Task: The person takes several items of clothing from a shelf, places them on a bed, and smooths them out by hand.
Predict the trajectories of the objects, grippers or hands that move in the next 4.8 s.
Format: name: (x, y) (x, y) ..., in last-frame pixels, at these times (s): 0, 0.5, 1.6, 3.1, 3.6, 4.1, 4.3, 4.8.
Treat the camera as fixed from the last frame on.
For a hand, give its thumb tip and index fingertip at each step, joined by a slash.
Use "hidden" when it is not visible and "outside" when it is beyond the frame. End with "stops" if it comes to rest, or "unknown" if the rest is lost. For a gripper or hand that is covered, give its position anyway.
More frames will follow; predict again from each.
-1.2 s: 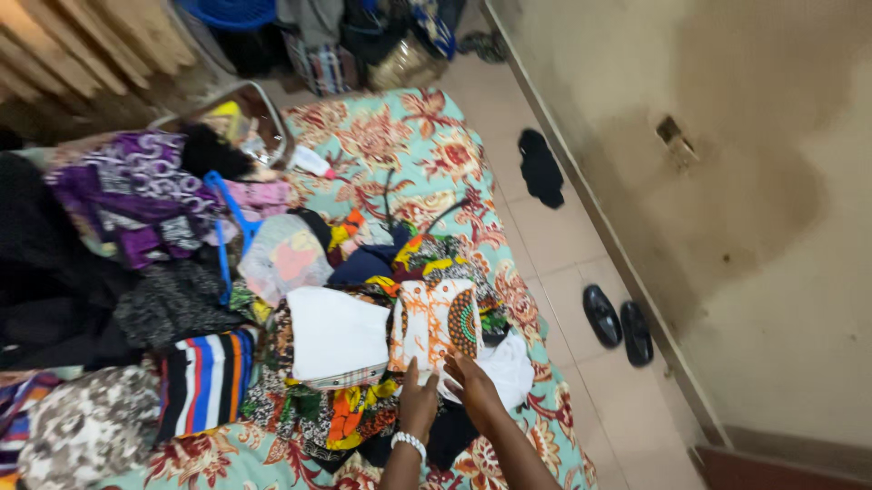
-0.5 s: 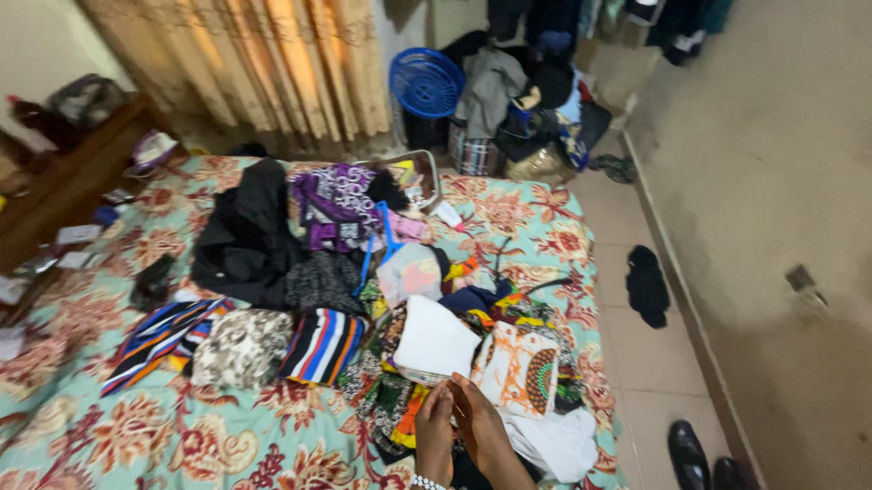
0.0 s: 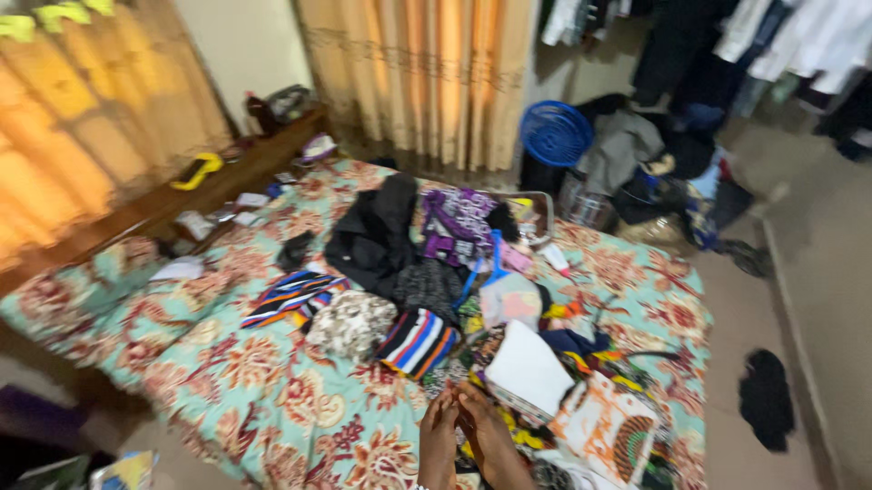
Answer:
left hand: (452, 405)/(449, 391) (336, 438)/(338, 422) outside outside outside outside outside outside
right hand: (466, 398)/(457, 385) (344, 430)/(341, 420) outside outside outside outside outside outside

